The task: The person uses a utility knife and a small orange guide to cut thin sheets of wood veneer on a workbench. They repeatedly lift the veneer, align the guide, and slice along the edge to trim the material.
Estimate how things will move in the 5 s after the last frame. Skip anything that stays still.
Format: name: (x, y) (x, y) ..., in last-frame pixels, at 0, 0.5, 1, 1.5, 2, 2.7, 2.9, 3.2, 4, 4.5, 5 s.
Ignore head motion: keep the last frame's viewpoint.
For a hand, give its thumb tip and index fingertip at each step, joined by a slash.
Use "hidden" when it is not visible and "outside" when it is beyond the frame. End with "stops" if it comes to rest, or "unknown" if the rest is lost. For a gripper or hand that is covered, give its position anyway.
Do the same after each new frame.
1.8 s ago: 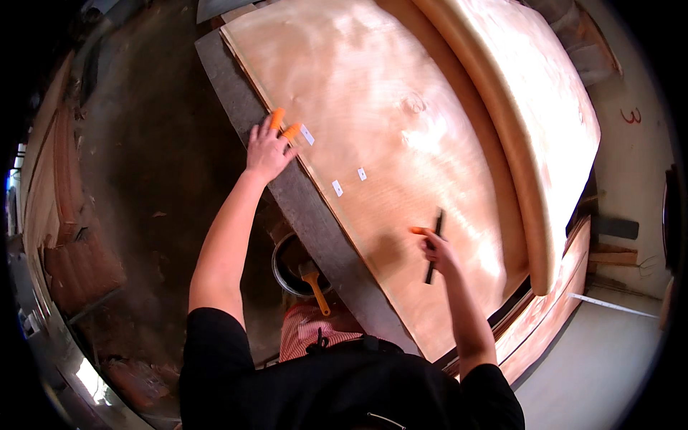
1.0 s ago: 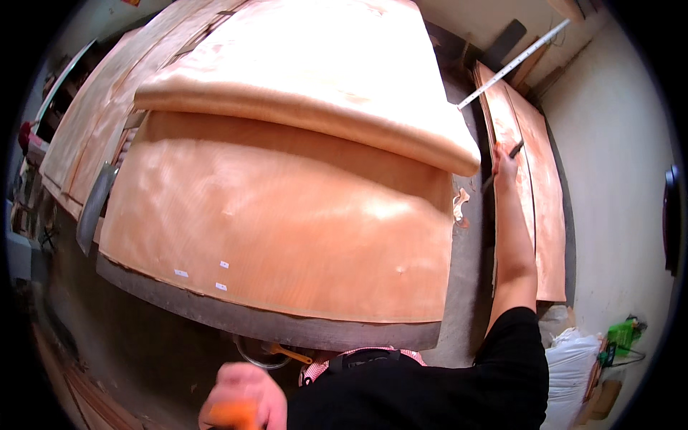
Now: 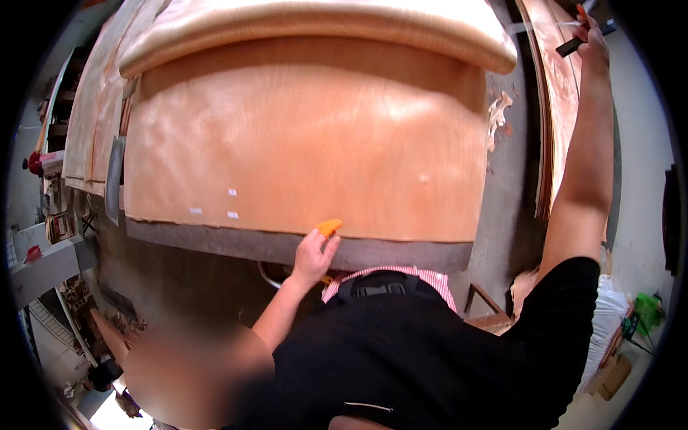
black utility knife: (581, 41) (560, 109) (555, 258) (478, 305) (412, 288) (207, 150) (190, 131) (194, 126) (296, 145) (423, 296) (457, 331)
white tape strip: (548, 25) (526, 103) (499, 239) (430, 318) (378, 313) (200, 165) (194, 151) (202, 157) (316, 247) (405, 308) (473, 321)
left hand: (338, 240)/(336, 225) (328, 268)/(327, 258) (332, 296)/(332, 286) (312, 321)/(310, 312) (256, 298)/(254, 288) (189, 154)/(172, 145) (188, 155)/(172, 145) (180, 147)/(182, 140) (202, 162)/(190, 149) (300, 292)/(294, 274) (349, 280)/(345, 259)
right hand: (587, 15)/(581, 10) (549, 99)/(543, 91) (563, 243)/(559, 238) (485, 305)/(474, 280) (413, 285)/(416, 283) (197, 154)/(199, 150) (185, 140)/(188, 136) (191, 139)/(193, 135) (294, 129)/(287, 131) (436, 285)/(428, 286) (473, 324)/(468, 325)

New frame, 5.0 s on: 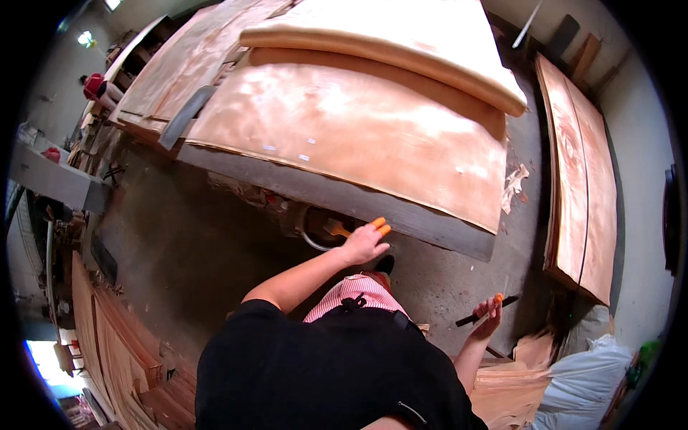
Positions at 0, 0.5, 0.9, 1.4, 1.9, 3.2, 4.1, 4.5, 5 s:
black utility knife: (486, 312) (526, 285) (522, 229) (518, 217) (508, 223) (516, 214) (493, 196) (441, 165) (443, 170)
wood veneer sheet: (387, 38) (387, 38) (387, 38) (387, 38) (406, 68) (410, 93) (388, 148) (365, 151) (365, 151)
white tape strip: (504, 287) (539, 257) (514, 211) (512, 200) (504, 206) (500, 211) (473, 189) (416, 157) (419, 166)
left hand: (386, 246)/(386, 227) (413, 222)/(408, 197) (401, 227)/(402, 196) (450, 116)/(452, 99) (454, 119)/(452, 97) (490, 103)/(482, 90) (418, 173)/(401, 151) (407, 181)/(394, 164) (412, 175)/(410, 166)
right hand: (502, 303)/(497, 302) (545, 272)/(541, 270) (524, 220)/(519, 220) (519, 210)/(514, 210) (509, 216)/(505, 215) (514, 216)/(505, 218) (484, 192)/(478, 196) (427, 160)/(423, 166) (427, 167)/(429, 174)

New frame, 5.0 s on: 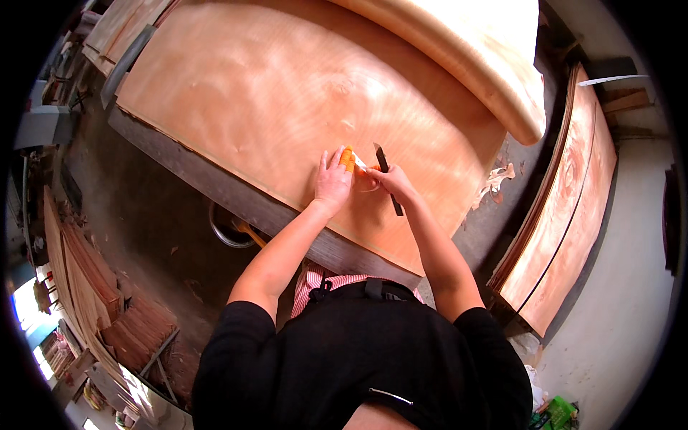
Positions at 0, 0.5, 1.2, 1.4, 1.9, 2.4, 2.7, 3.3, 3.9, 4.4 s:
black utility knife: (388, 178) (405, 175) (349, 206) (348, 206) (344, 178) (292, 168) (298, 169) (391, 198) (434, 260) (445, 275)
white tape strip: (359, 163) (372, 162) (321, 199) (323, 201) (327, 181) (298, 174) (282, 170) (364, 183) (428, 240) (442, 252)
left hand: (346, 173)/(349, 159) (335, 175)/(331, 159) (324, 221)/(308, 196) (330, 227)/(318, 200) (328, 224)/(315, 196) (284, 194)/(265, 172) (290, 196)/(270, 172) (272, 192)/(266, 177) (350, 149)/(338, 132) (309, 130)/(294, 110)
right hand: (368, 169)/(369, 177) (385, 173)/(384, 178) (330, 204)/(333, 211) (333, 208)/(337, 213) (336, 188)/(337, 193) (278, 173)/(284, 180) (292, 173)/(298, 174) (373, 192)/(372, 198) (430, 248)/(423, 247) (443, 261)/(437, 260)

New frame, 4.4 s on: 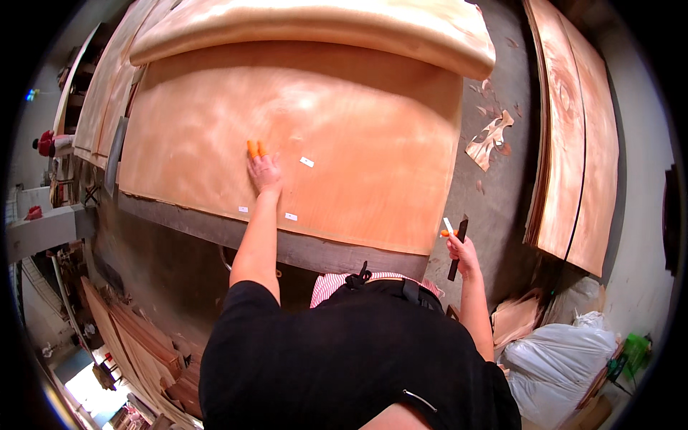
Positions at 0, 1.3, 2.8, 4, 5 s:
black utility knife: (458, 247) (431, 216) (429, 214) (450, 210) (464, 218)
wood veneer sheet: (317, 21) (317, 21) (317, 21) (343, 6) (325, 68)
white tape strip: (447, 225) (414, 199) (413, 198) (453, 184) (468, 202)
left hand: (279, 156)/(259, 144) (269, 194)/(244, 185) (345, 96)/(331, 76) (413, 39)/(395, 19) (439, 86)/(424, 66)
right hand: (451, 234)/(445, 234) (420, 206)/(414, 209) (421, 204)/(413, 206) (458, 195)/(450, 191) (473, 202)/(468, 196)

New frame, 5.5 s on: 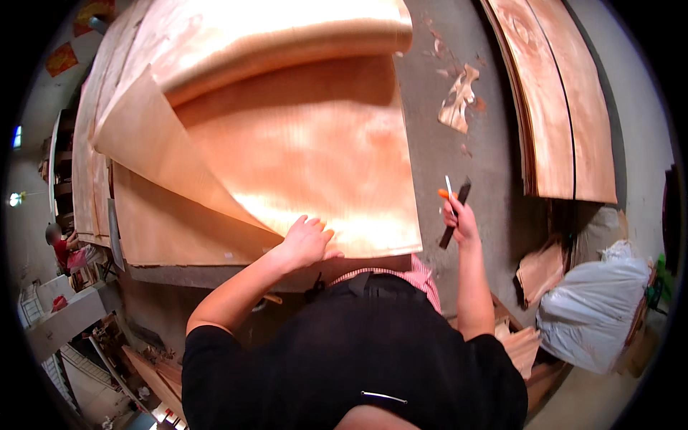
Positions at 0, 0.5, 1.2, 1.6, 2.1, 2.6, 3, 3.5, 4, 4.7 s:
black utility knife: (455, 214) (399, 230) (389, 231) (395, 229) (376, 223) (343, 225) (393, 241) (405, 253) (446, 183) hidden
wood veneer sheet: (285, 161) (273, 189) (255, 190) stops
white tape strip: (448, 185) (378, 240) (373, 243) (376, 239) (355, 237) (330, 244) stops
left hand: (339, 255)/(324, 237) (351, 271)/(346, 243) (371, 271)/(370, 248) (373, 271)/(372, 248) (350, 266)/(340, 243) (350, 263)/(330, 238) (353, 260)/(344, 235) (332, 256)/(324, 234) (337, 260)/(328, 242) (343, 297)/(330, 290)
right hand: (452, 197)/(444, 196) (388, 238)/(387, 240) (377, 242)/(383, 245) (388, 236)/(391, 231) (368, 234)/(367, 236) (336, 234)/(345, 241) (382, 226)/(375, 235) (397, 245)/(383, 240) (437, 169)/(420, 163) unknown

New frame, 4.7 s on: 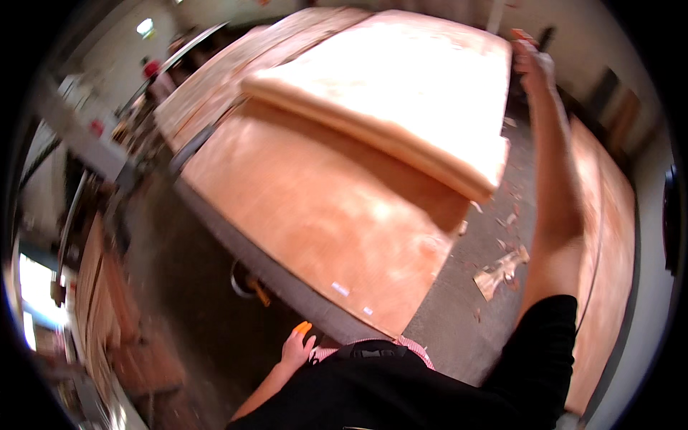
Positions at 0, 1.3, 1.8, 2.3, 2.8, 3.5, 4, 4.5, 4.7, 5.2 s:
black utility knife: (540, 49) (511, 122) (518, 198) (442, 349) (334, 381) (255, 331) (229, 298) (222, 247) (222, 223) (230, 199)
yellow-handled brush: (258, 290) (258, 290) (258, 290) (258, 290) (244, 298) (228, 275) (222, 272) stops
white tape strip: (496, 16) (480, 143) (457, 247) (390, 364) (302, 363) (250, 330) (218, 298) (211, 256) (218, 226) hidden
left hand: (315, 338)/(309, 327) (308, 356)/(303, 348) (306, 340)/(304, 333) (285, 311)/(290, 323) (260, 312)/(266, 318) (230, 278)/(234, 279) (214, 264)/(218, 266) (198, 229)/(203, 228) (207, 204)/(208, 196) (213, 218)/(218, 199)
right hand: (520, 44)/(515, 42) (510, 90)/(500, 87) (513, 191)/(512, 193) (439, 350)/(438, 353) (333, 376)/(337, 366) (247, 331)/(251, 328) (223, 301)/(229, 303) (214, 251)/(219, 255) (215, 225)/(217, 230) (222, 202)/(223, 206)

